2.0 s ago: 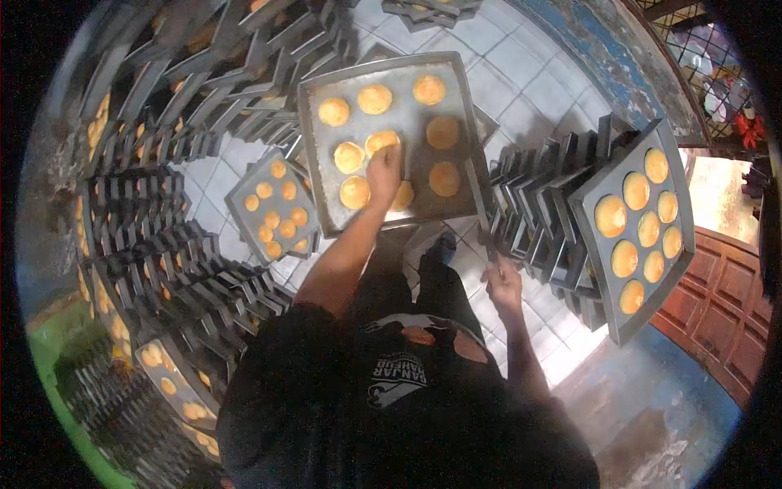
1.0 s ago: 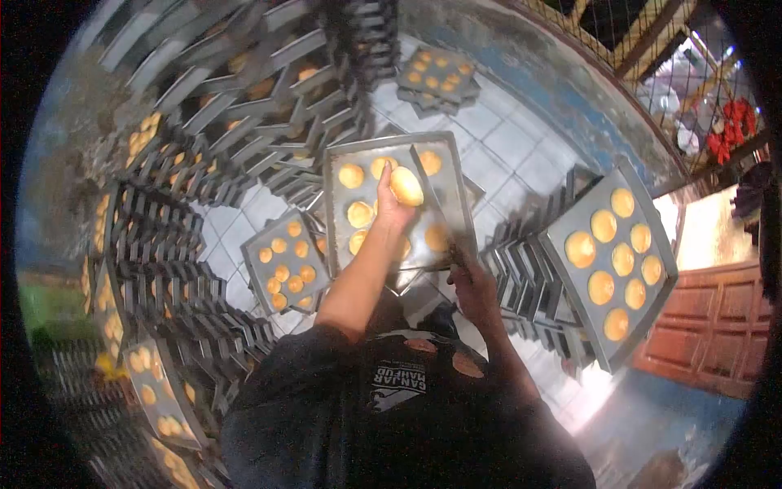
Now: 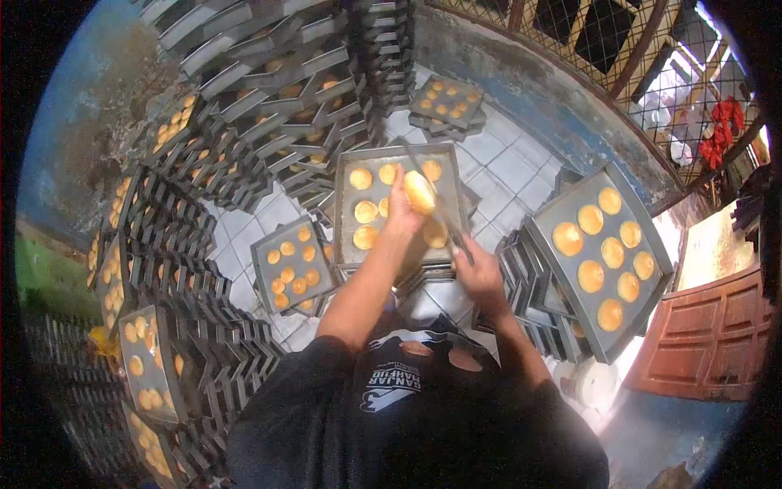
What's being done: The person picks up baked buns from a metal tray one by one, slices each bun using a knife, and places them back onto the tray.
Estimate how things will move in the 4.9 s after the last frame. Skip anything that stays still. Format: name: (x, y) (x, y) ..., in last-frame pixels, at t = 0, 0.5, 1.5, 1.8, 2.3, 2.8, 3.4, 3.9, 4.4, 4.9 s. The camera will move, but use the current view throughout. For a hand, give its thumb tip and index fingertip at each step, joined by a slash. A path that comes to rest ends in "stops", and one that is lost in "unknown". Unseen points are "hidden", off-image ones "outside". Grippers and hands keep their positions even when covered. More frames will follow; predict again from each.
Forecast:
long knife: (437, 203) (448, 234) (435, 209) (428, 207) (426, 210) (452, 295) (457, 195) (433, 183) (450, 192) (455, 178)
round golden bun: (419, 192) (414, 193) (424, 199) (427, 214) (428, 215) (438, 200) stops
round golden bun: (430, 170) (430, 170) (430, 170) (430, 170) (430, 170) (432, 170) (414, 153) (406, 156) (423, 169) (445, 185)
left hand: (400, 165)/(419, 174) (396, 166)/(416, 174) (396, 173)/(421, 178) (400, 186)/(423, 191) (408, 184)/(429, 193) (434, 161)/(423, 158) (398, 137)/(414, 138) (389, 131)/(403, 136) (410, 140)/(421, 148) (433, 152)/(443, 160)
right hand: (457, 252)/(460, 232) (462, 271)/(464, 251) (449, 241)/(449, 230) (437, 238)/(437, 228) (434, 238)/(434, 235) (454, 327)/(457, 322) (461, 233)/(464, 221) (457, 241)/(460, 220) (468, 247)/(471, 229) (466, 225)/(467, 207)

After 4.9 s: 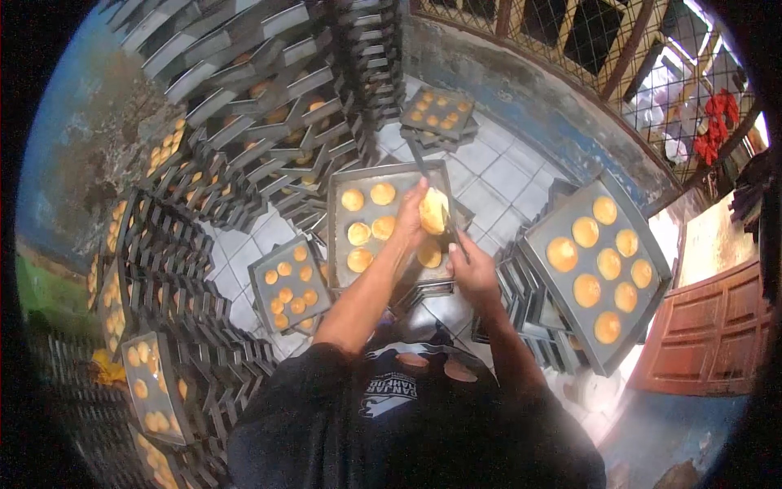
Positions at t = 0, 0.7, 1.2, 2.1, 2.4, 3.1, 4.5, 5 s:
long knife: (442, 205) (436, 231) (431, 242) (428, 290) (421, 243) (399, 226) (406, 221) (406, 235)
round golden bun: (434, 210) (429, 222) (427, 236) (411, 194) stops
round golden bun: (382, 193) (382, 193) (382, 193) (386, 195) (383, 193) (365, 188) (410, 225) (401, 227)
left hand: (419, 178)/(430, 185) (411, 186)/(426, 197) (403, 209)/(425, 215) (391, 193)/(378, 186) (384, 185)/(382, 185) (341, 170)/(356, 171) (402, 200)/(406, 205) (387, 198)/(395, 204)
right hand: (455, 254)/(456, 234) (452, 278)/(454, 259) (444, 276)/(444, 261) (436, 320)/(439, 315) (433, 282)/(437, 273) (431, 279)/(428, 258) (429, 264)/(428, 246) (426, 275)/(424, 258)

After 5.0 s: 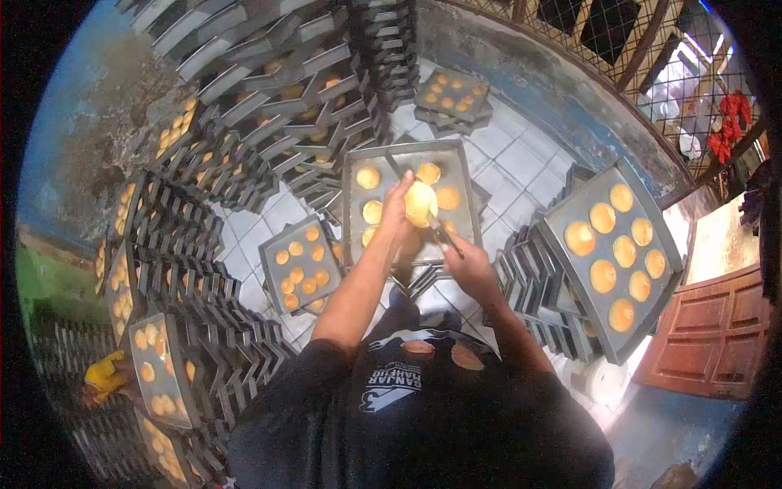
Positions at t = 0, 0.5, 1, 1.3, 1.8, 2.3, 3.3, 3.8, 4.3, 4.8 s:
long knife: (428, 210) (415, 213) (437, 263) (427, 243) (403, 190) (410, 196) (418, 191) (410, 202) (406, 211) (411, 225)
round golden bun: (420, 204) (405, 198) (405, 160) stops
round golden bun: (368, 177) (368, 177) (365, 175) (376, 187) (370, 169) (382, 167) (415, 190) (401, 190) (395, 198) (387, 189)
left hand: (408, 172)/(416, 179) (383, 167)/(403, 175) (372, 159)/(361, 160) (381, 181)/(366, 174) (345, 149)/(362, 148) (354, 143)/(374, 148) (383, 161)/(408, 166) (367, 160)/(394, 164) (354, 162)/(380, 168) (343, 154)/(362, 161)
right hand: (448, 252)/(445, 234) (432, 248)/(432, 236) (448, 293)/(451, 290) (440, 271)/(442, 269) (427, 231)/(425, 215) (440, 244)/(438, 224) (439, 238)/(439, 219) (438, 242)/(436, 228) (425, 242)/(424, 230) (428, 254)/(428, 250)

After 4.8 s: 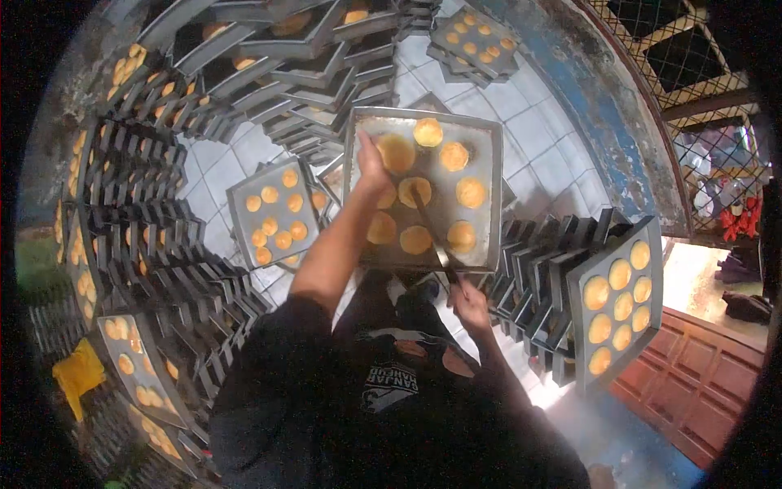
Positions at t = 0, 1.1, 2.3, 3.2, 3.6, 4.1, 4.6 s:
long knife: (436, 242) (386, 294) (354, 291) (489, 321) (490, 316) (467, 291) (502, 322)
metal baking tray: (423, 191) (287, 268) (272, 219) stops
round golden bun: (393, 153) (244, 235) stops
round golden bun: hidden (409, 247) (409, 247) (411, 267) (418, 249) (437, 214) (483, 259)
left hand: (360, 129)/(381, 136) (276, 333)/(288, 338) (289, 237)/(287, 228) (420, 277)/(421, 254) (428, 256)/(420, 238) (416, 184)/(444, 194) (476, 216)/(493, 235)
right hand: (453, 286)/(451, 276) (420, 335)/(417, 321) (355, 331)/(363, 322) (484, 377)/(484, 362) (489, 366)/(485, 355) (461, 348)/(473, 324) (487, 374)/(501, 350)

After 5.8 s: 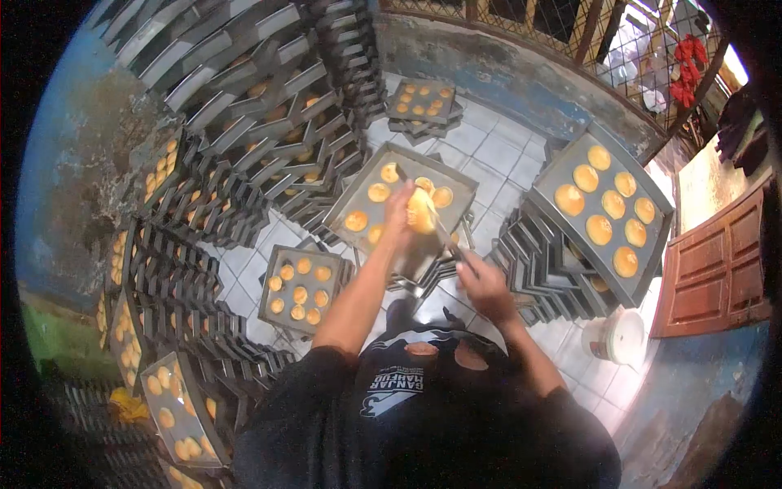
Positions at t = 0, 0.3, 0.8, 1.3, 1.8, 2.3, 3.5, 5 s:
long knife: (436, 220) (441, 239) (443, 253) (423, 245) (460, 305) (430, 283) (416, 209) (405, 218)
round golden bun: (420, 211) (408, 208) (406, 218) (413, 235) (402, 238) (411, 244) stops
round golden bun: (378, 235) (378, 235) (378, 235) (378, 235) (378, 235) (385, 239) (386, 190) (404, 217)
left hand: (406, 179)/(416, 185) (397, 177)/(406, 184) (384, 190)/(403, 195) (382, 212)/(407, 212) (375, 215)/(384, 222) (388, 238)/(376, 225) (364, 163)/(387, 167) (375, 192)/(403, 196)
right hand: (460, 264)/(458, 245) (466, 272)/(462, 253) (468, 282)/(462, 265) (448, 279)/(443, 265) (478, 334)/(477, 332) (444, 312)/(445, 307) (448, 256)/(446, 240) (425, 253)/(422, 240)

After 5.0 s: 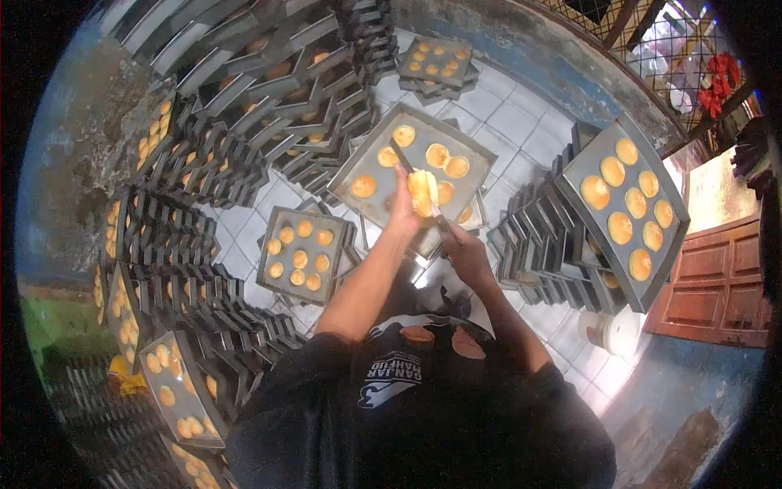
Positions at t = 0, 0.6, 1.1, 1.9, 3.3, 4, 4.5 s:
long knife: (426, 198) (408, 237) (431, 258) (415, 183) (433, 175) (421, 204) (392, 207)
round golden bun: (423, 193) (395, 197) (383, 205) (383, 205) (383, 205) (383, 205) hidden
round golden bun: (363, 186) (363, 186) (365, 185) (381, 153) (415, 162) (418, 189) (392, 195)
left hand: (392, 165)/(423, 170) (369, 175)/(394, 183) (362, 180)/(355, 175) (355, 137)/(377, 133) (401, 134)/(414, 138) (397, 162)/(413, 167) (365, 168)/(387, 174)
right hand: (447, 240)/(444, 224) (426, 253)/(425, 244) (446, 292)/(446, 285) (443, 232)/(445, 214) (454, 226)/(454, 205) (446, 247)/(443, 231) (410, 234)/(409, 217)

